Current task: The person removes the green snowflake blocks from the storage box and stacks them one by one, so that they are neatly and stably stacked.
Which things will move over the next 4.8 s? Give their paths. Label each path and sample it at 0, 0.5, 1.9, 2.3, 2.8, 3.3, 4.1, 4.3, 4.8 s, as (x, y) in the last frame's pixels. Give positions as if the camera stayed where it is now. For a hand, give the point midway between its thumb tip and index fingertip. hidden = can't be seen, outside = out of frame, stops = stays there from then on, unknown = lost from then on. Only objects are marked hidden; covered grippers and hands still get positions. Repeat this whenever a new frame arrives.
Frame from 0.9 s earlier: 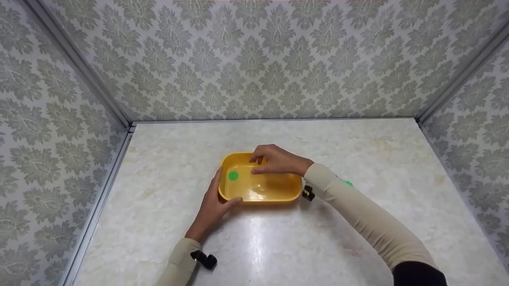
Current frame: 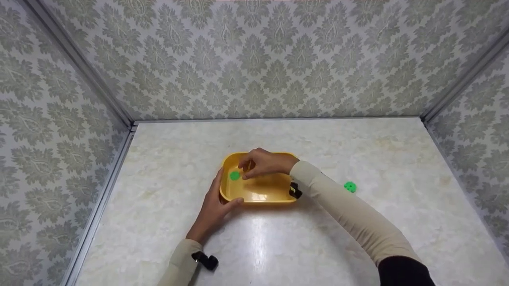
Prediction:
green snowflake block: (235, 176) (235, 176) (235, 178) (235, 178) (237, 172) (244, 172) (262, 180) (265, 180) (274, 178)
right hand: (236, 173) (234, 176) (233, 178) (233, 179) (234, 172) (241, 172) (259, 180) (262, 180) (270, 178)

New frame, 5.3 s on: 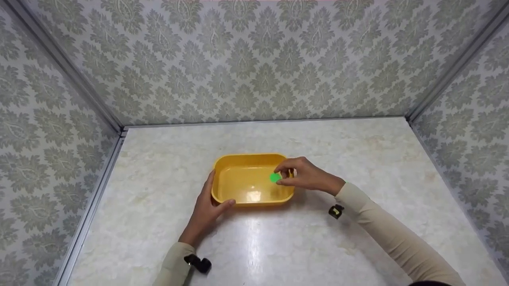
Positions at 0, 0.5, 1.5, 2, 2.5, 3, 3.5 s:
green snowflake block: (275, 177) (290, 175) (324, 176) (334, 180) (341, 182) stops
right hand: (271, 178) (285, 176) (318, 176) (328, 181) (336, 182) stops

